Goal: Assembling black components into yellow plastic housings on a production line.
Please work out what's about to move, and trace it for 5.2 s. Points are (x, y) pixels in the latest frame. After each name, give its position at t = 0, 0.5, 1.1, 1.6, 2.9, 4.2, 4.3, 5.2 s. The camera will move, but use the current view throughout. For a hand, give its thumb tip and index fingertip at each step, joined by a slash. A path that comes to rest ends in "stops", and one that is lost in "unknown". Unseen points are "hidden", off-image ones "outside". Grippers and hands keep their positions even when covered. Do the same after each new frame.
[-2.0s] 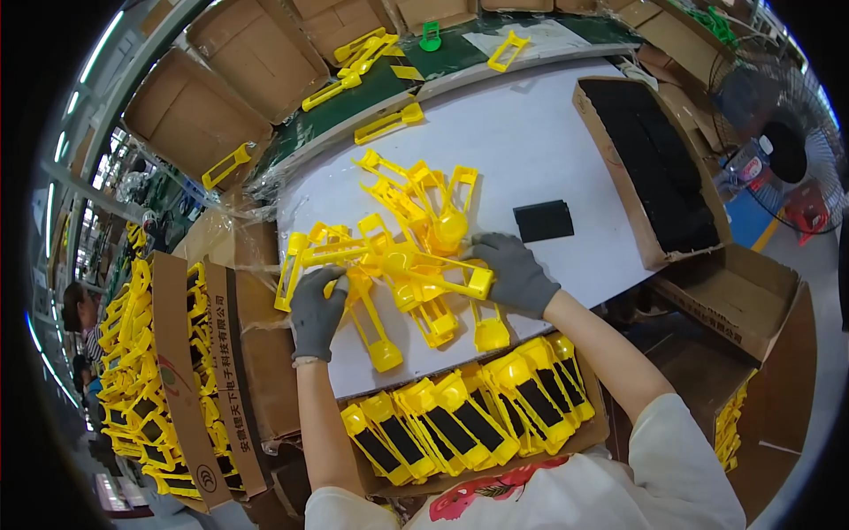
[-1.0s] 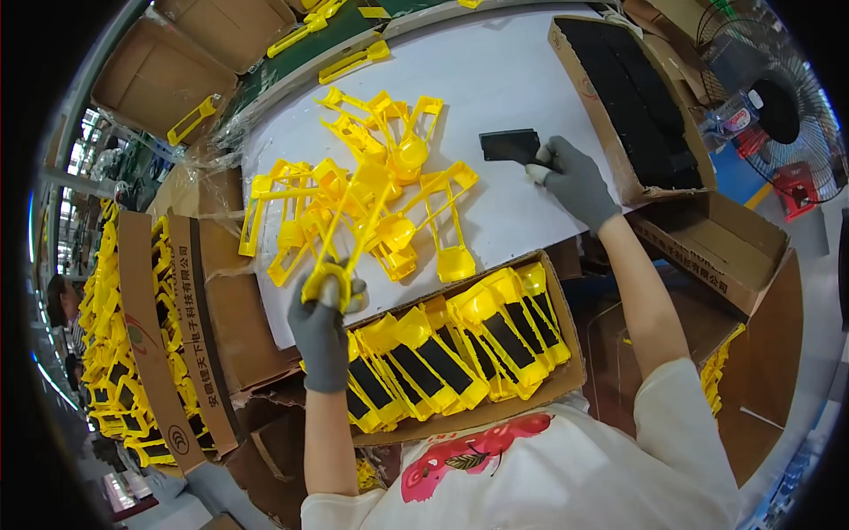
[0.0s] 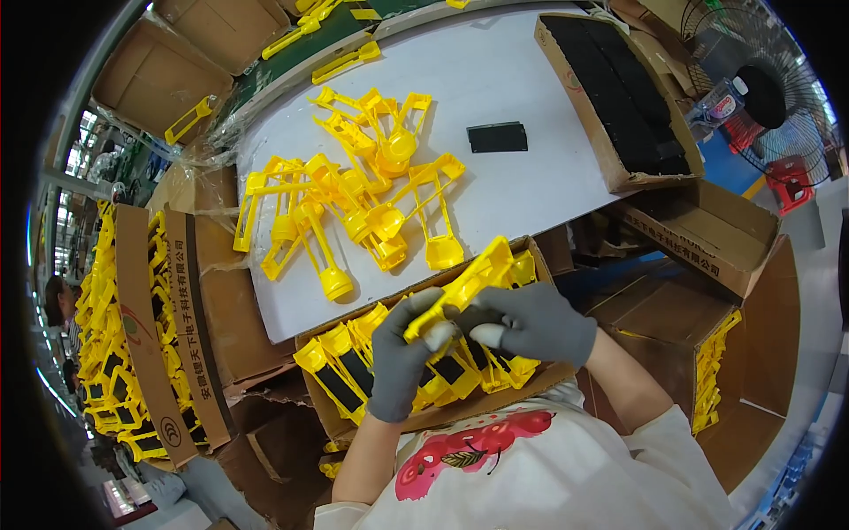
yellow plastic housing: (458, 289) (444, 278) (459, 301) (464, 309) (471, 324) stops
yellow plastic housing: (418, 189) (418, 189) (418, 189) (418, 189) (416, 198) (461, 294) (462, 295) (459, 374)
black rectangular strip: (475, 318) (493, 278) (480, 310) (481, 318) stops
black rectangular strip: hidden hidden hidden hidden (476, 149) (478, 301) (477, 304) hidden
left hand: (444, 324)/(435, 295) (415, 322)/(419, 295) (427, 328)/(433, 308) (449, 338)/(449, 319) (376, 225)/(370, 207) (424, 324)/(427, 303) (429, 323)/(432, 304) (432, 381)/(433, 369)
right hand: (480, 334)/(482, 309) (523, 287)/(516, 286) (507, 300)/(507, 285) (499, 317)/(515, 286) (485, 151)/(485, 137) (502, 289)/(509, 276) (497, 293)/(507, 280) (504, 376)/(511, 359)

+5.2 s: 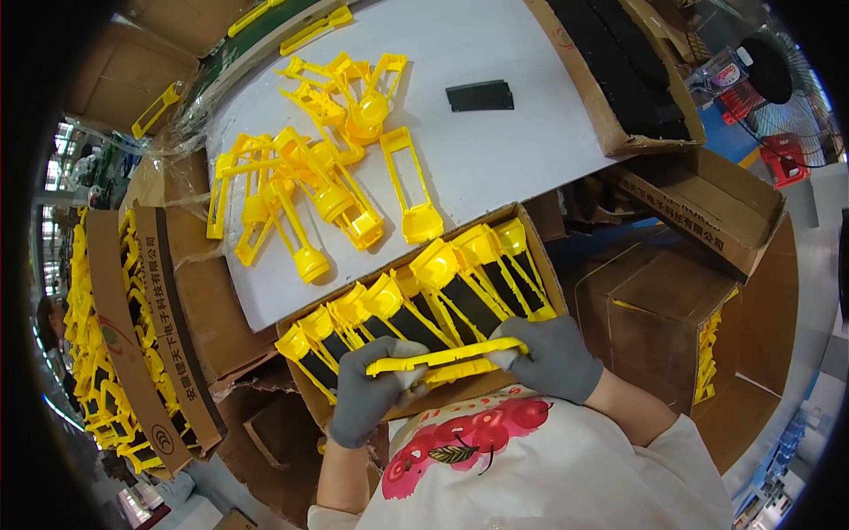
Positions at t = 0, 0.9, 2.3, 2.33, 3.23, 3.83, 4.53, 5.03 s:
yellow plastic housing: (446, 358) (410, 324) stops
yellow plastic housing: (411, 185) (418, 179) (440, 338) (441, 346) (374, 335) stops
yellow plastic housing: hidden hidden hidden hidden hidden (310, 179) (382, 244) (417, 282)
black rectangular strip: hidden (463, 108) hidden hidden (365, 354) stops
black rectangular strip: hidden hidden (478, 110) (478, 110) (478, 110) (471, 116) (410, 264) (421, 298)
left hand: (417, 369)/(417, 355) (385, 221)/(372, 207) (410, 354)/(410, 333) (412, 358)/(411, 338) (324, 246)/(307, 205) (341, 225)/(325, 183) (348, 305)/(350, 274) (387, 321)/(388, 292)
right hand: (493, 359)/(501, 340) (463, 114)/(465, 101) (480, 322)/(488, 283) (481, 334)/(488, 305) (500, 140)/(500, 128) (486, 127)/(483, 106) (443, 239)/(442, 222) (438, 282)/(448, 264)

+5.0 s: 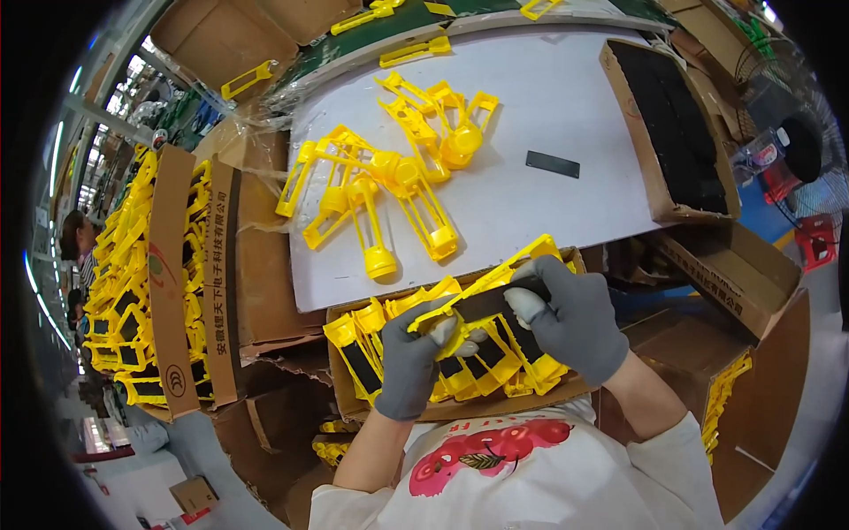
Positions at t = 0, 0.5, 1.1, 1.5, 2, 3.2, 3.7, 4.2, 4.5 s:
yellow plastic housing: (484, 291) (480, 368) (401, 367) (390, 341) stops
yellow plastic housing: (422, 209) (422, 209) (422, 209) (422, 209) (434, 214) (489, 284) (498, 297) (488, 325) (471, 387)
black rectangular strip: (494, 301) (445, 339) (403, 371) (393, 350) stops
black rectangular strip: (552, 164) (552, 164) (552, 164) (552, 164) (541, 163) (503, 301) (512, 311) (509, 328) (470, 334)
left hand: (453, 317)/(458, 294) (460, 375)/(464, 355) (381, 355)/(379, 340) (429, 230)/(427, 202) (398, 187)/(422, 167) (458, 310)/(464, 292) (474, 335)/(477, 304) (470, 345)/(474, 320) (447, 390)/(454, 368)
right hand: (510, 290)/(520, 277) (518, 371)/(532, 354) (526, 362)/(528, 311) (571, 199)/(575, 183) (539, 169)/(543, 154) (524, 297)/(536, 287) (534, 307)/(547, 303) (527, 323)/(557, 288) (512, 376)/(516, 359)

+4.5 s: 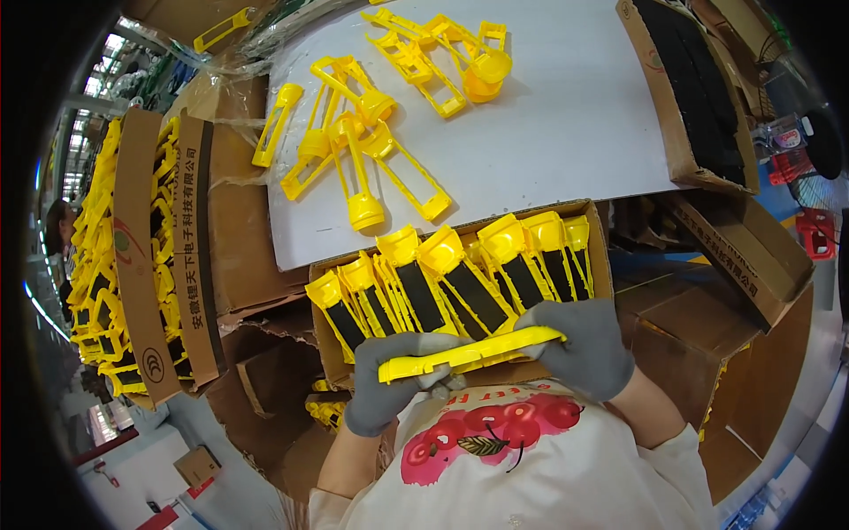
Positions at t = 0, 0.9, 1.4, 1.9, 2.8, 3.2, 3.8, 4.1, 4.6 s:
yellow plastic housing: (471, 355) (351, 311) stops
yellow plastic housing: (357, 172) (357, 172) (357, 172) (357, 172) (357, 172) (316, 179) (448, 217) (492, 235) (497, 262)
black rectangular strip: (466, 299) (354, 313) stops
stack of black strips: hidden hidden hidden (724, 123) (586, 114) (579, 122) (584, 116) stops
black rectangular strip: hidden hidden hidden hidden hidden hidden (600, 149) (515, 256) (506, 276)
left hand: (445, 361)/(453, 336) (362, 239)/(359, 187) (365, 232)/(356, 193) (369, 229)/(356, 194) (348, 220)/(345, 190) (302, 223)/(300, 202) (399, 252)/(408, 227) (437, 273)/(447, 246) (456, 286)/(465, 265)
right hand: (518, 345)/(523, 327) (564, 154)/(568, 143) (752, 127)/(752, 117) (717, 133)/(722, 110) (592, 131)/(592, 106) (593, 153)/(599, 128) (616, 163)/(630, 159) (547, 250)/(552, 232) (528, 274)/(544, 260)

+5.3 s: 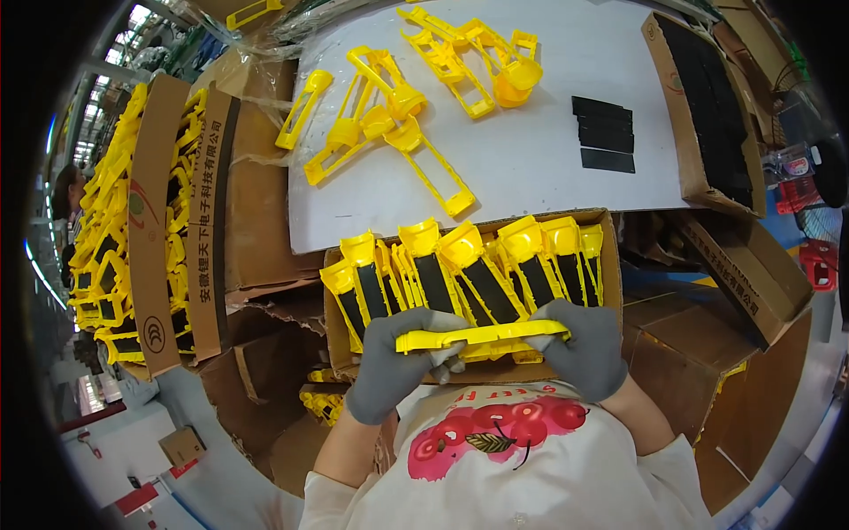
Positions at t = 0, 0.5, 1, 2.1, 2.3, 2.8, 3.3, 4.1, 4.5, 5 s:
yellow plastic housing: (484, 338) (339, 315) (378, 308) (380, 302) (380, 302) (380, 302) (380, 302) (380, 302) hidden hidden
yellow plastic housing: (431, 170) (431, 170) (431, 170) (399, 177) (423, 195) (500, 240) (499, 247) (335, 312) (361, 306) (361, 306)
black rectangular strip: (397, 309) (341, 322) (382, 311) (384, 307) (384, 307) (384, 307) (384, 307) (384, 307) hidden hidden
black rectangular strip: (608, 160) (608, 160) (608, 160) (615, 177) (591, 169) (511, 249) (517, 253) (338, 315) (369, 315) (369, 315)
left hand: (458, 343)/(462, 325) (313, 301)/(309, 279) (375, 270)/(373, 242) (359, 189)/(360, 182) (382, 215)/(385, 193) (455, 257)/(466, 232) (465, 270)/(471, 250) (310, 297)/(304, 280) (323, 234)/(312, 203) (331, 91)/(305, 88)
right hand: (529, 337)/(537, 319) (521, 322)/(527, 269) (594, 232)/(597, 207) (608, 166)/(617, 160) (608, 185)/(611, 168) (543, 249)/(542, 233) (550, 250)/(576, 211) (541, 287)/(550, 239) (580, 264)/(589, 231) (617, 220)/(622, 202)

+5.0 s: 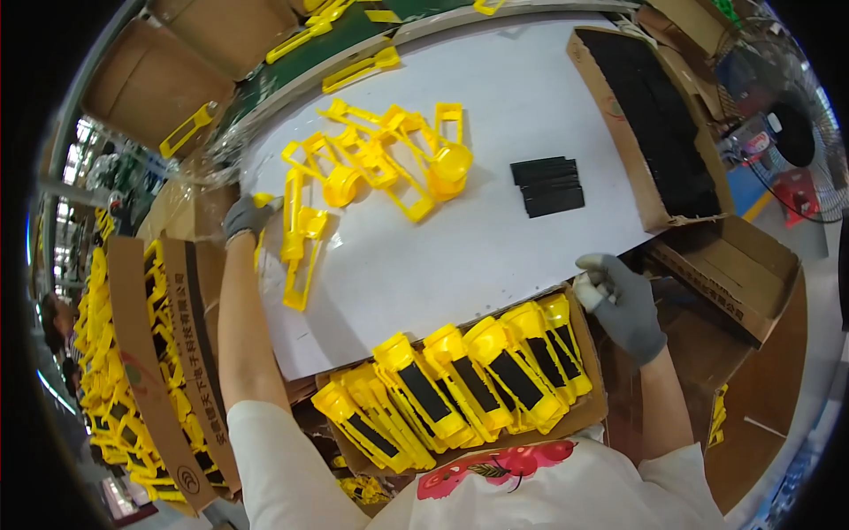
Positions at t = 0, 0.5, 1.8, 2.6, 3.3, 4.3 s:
yellow plastic housing: (261, 225) (227, 266) (490, 354) (474, 410) (366, 420) (366, 420)
yellow plastic housing: (305, 260) (305, 260) (305, 260) (305, 260) (305, 260) (271, 259)
black rectangular strip: (554, 204) (555, 202) (501, 367) (424, 403) (373, 422) (373, 422)
left hand: (277, 204)/(252, 203) (199, 264)/(196, 255) (459, 385)/(460, 358) (451, 427)/(450, 410) (332, 388)/(306, 360) (246, 277)/(240, 269)
right hand: (580, 287)/(582, 264) (576, 208)/(577, 187) (526, 371)/(536, 356) (507, 406)/(517, 390) (520, 375)/(521, 343) (570, 225)/(577, 208)

